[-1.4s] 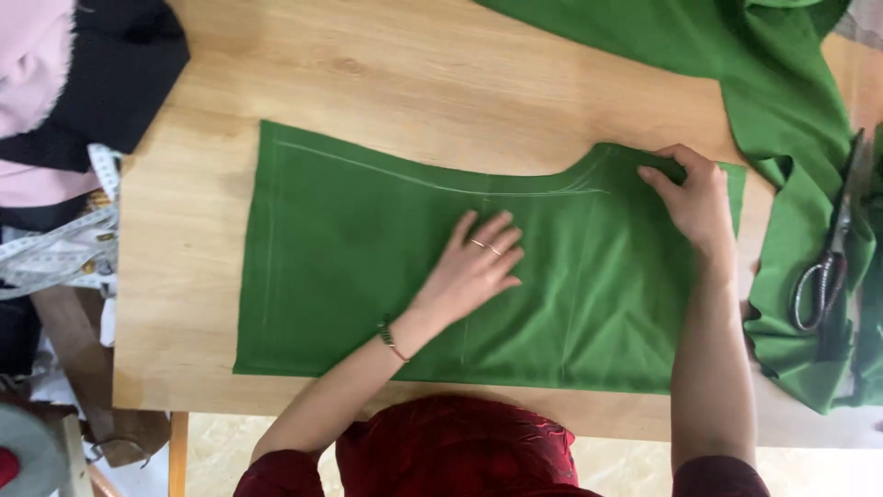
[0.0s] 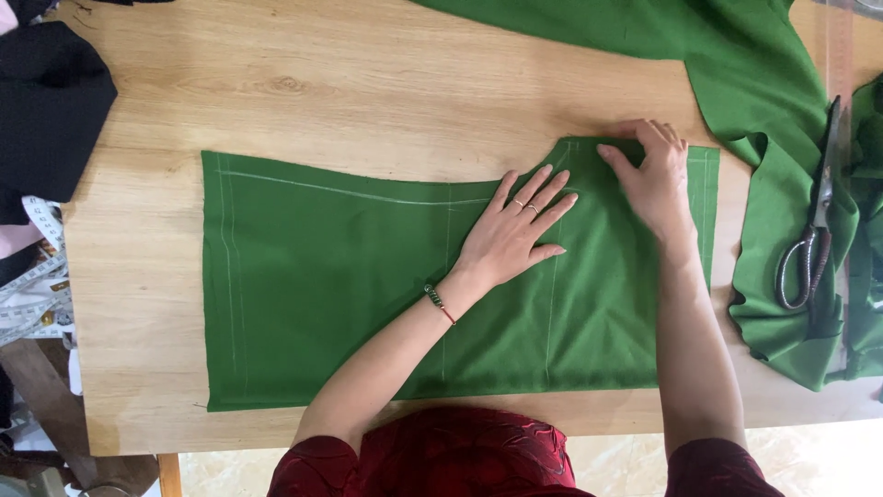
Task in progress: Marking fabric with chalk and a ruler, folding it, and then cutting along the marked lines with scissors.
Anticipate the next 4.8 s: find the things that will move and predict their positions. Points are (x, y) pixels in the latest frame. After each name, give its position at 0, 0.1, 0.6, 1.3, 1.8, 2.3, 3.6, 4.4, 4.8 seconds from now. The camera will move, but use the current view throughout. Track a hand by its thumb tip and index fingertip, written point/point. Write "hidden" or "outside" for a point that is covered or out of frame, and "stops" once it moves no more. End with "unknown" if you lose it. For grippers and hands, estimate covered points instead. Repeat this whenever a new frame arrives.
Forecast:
left hand: (564, 248)/(575, 194) (566, 245)/(571, 191) (532, 192)/(524, 183) (540, 192)/(527, 180) (542, 192)/(528, 189) (537, 187)/(521, 175) (521, 197)/(506, 172) (526, 191)/(508, 169) (524, 251)/(515, 199)
right hand: (597, 149)/(612, 136) (585, 158)/(604, 131) (575, 161)/(592, 148) (586, 230)/(590, 222) (590, 179)/(599, 175) (578, 159)/(592, 140) (573, 198)/(592, 181) (653, 198)/(673, 209) (528, 222)/(540, 183)

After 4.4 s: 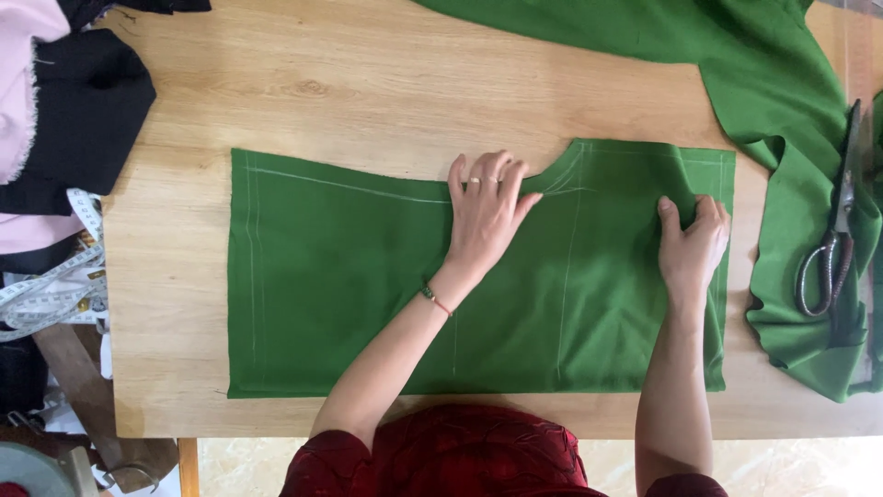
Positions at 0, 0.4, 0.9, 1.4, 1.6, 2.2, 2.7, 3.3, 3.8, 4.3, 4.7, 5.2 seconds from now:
left hand: (539, 191)/(521, 170) (536, 250)/(528, 198) (248, 204)/(225, 196) (245, 205)/(229, 215) (244, 205)/(231, 217) (245, 206)/(250, 210) (243, 210)/(219, 217) (246, 208)/(242, 219) (229, 214)/(224, 227) (234, 211)/(230, 222) (307, 214)/(237, 195) (243, 201)/(206, 199)
right hand: (668, 200)/(688, 212) (540, 221)/(553, 182) (503, 234)/(511, 197) (500, 233)/(510, 196) (501, 232)/(510, 197) (501, 231)/(511, 196) (500, 231)/(508, 197) (500, 232)/(508, 198) (503, 238)/(512, 203) (503, 237)/(511, 203) (489, 239)/(493, 207) (440, 213)/(440, 184)

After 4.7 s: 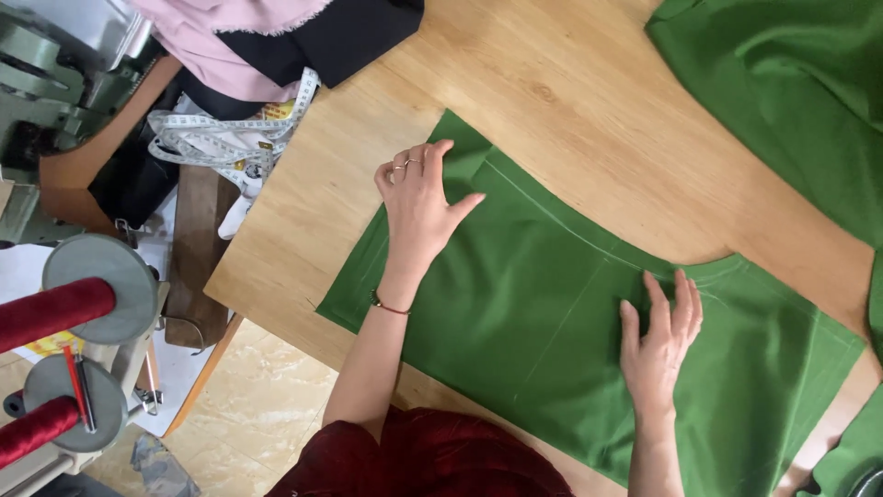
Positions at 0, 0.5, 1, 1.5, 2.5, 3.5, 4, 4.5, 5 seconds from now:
green cut fabric panel: (573, 331) (573, 331) (572, 332) (573, 332) (573, 333) (575, 335) (573, 334) (559, 333) (543, 331)
left hand: (482, 194)/(447, 149) (433, 154)/(412, 137) (441, 164)/(418, 140) (439, 172)/(426, 149) (431, 172)/(421, 145) (436, 159)/(423, 122) (438, 148)/(424, 117) (598, 306)/(614, 274) (609, 306)/(612, 284)
right hand: (628, 302)/(649, 277) (596, 256)/(612, 231) (611, 242)/(622, 245) (600, 241)/(613, 245) (610, 254)/(619, 245) (607, 252)/(622, 230) (606, 252)/(623, 225) (646, 286)/(683, 251) (769, 320)/(773, 301)

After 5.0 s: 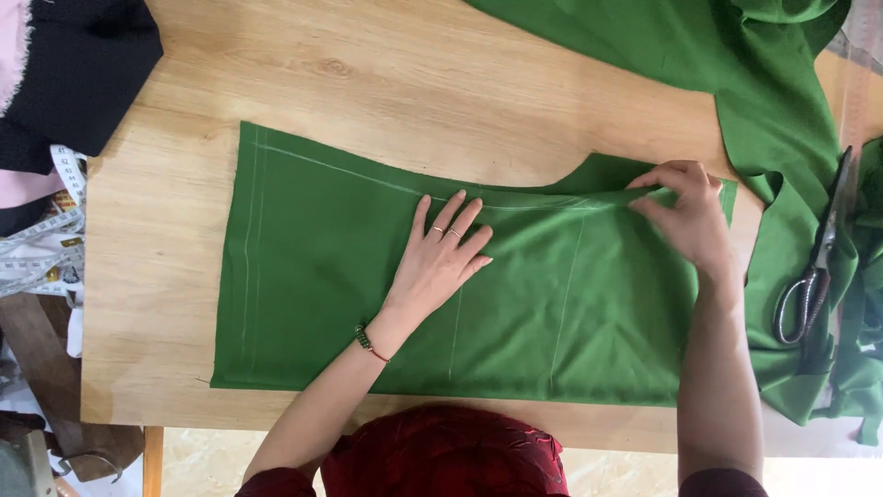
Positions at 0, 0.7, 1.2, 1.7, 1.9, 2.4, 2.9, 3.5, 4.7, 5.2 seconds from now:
left hand: (489, 255)/(482, 234) (549, 272)/(549, 230) (589, 238)/(578, 209) (580, 191)/(580, 172) (583, 191)/(583, 167) (585, 200)/(590, 181) (585, 201)/(595, 180) (584, 200)/(592, 170) (570, 214)/(581, 193) (244, 175)/(219, 167)
right hand: (636, 204)/(633, 186) (606, 157)/(619, 154) (614, 180)/(631, 170) (627, 179)/(636, 175) (621, 170)/(625, 166) (611, 163)/(620, 156) (609, 170)/(609, 164) (613, 178)/(608, 159) (598, 183)/(604, 157) (593, 188)/(601, 158)

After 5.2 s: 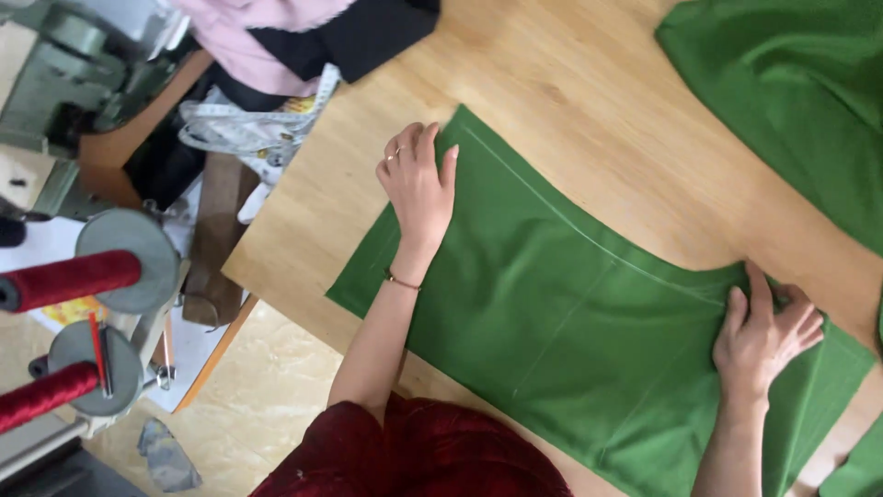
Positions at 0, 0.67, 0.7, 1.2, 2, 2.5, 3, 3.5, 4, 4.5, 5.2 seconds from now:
green cut fabric panel: (577, 331) (577, 328) (577, 328) (574, 329) (563, 314) (573, 328) (575, 325) (573, 338) (574, 335) (573, 335) (627, 348)
left hand: (452, 143)/(437, 128) (448, 147)/(436, 130) (448, 150)/(434, 132) (390, 254)/(363, 243) (382, 270)/(360, 263) (384, 277)/(362, 269) (363, 288)/(344, 290) (406, 301)/(393, 304) (378, 348)/(354, 319) (396, 328)/(392, 336) (580, 420)/(592, 417)
right hand: (736, 289)/(753, 267) (736, 287)/(753, 265) (736, 287)/(753, 265) (736, 286)/(753, 264) (828, 478)/(855, 472) (610, 402)/(622, 389) (606, 392)/(612, 379) (596, 394)/(600, 380) (591, 392)/(596, 378) (585, 390)/(593, 374) (627, 382)/(608, 352)

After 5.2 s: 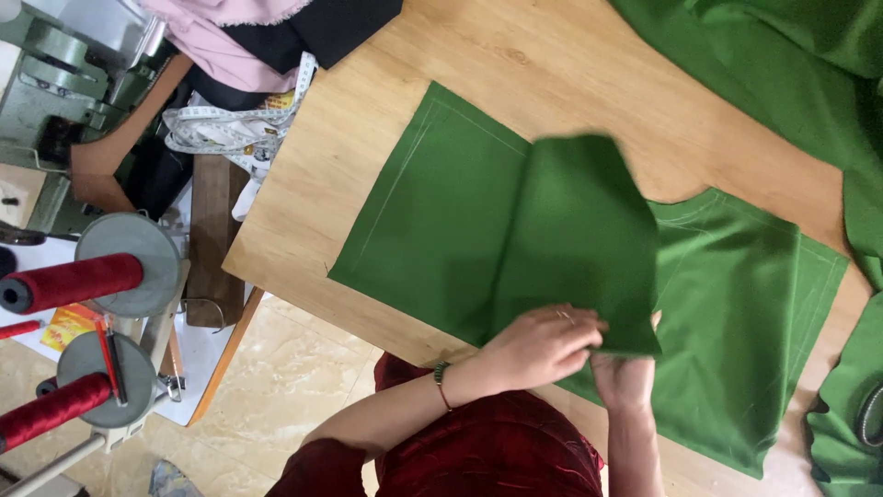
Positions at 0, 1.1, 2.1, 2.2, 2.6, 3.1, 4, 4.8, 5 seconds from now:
green cut fabric panel: (621, 283) (696, 221) (568, 288) stops
left hand: (587, 351)/(597, 346) (594, 215)/(630, 180) (548, 384)/(545, 351) (594, 354)/(592, 325) (731, 350)/(747, 325) (694, 314)/(714, 289) (718, 332)/(733, 301) (718, 310)/(731, 291) (762, 347)/(779, 325)

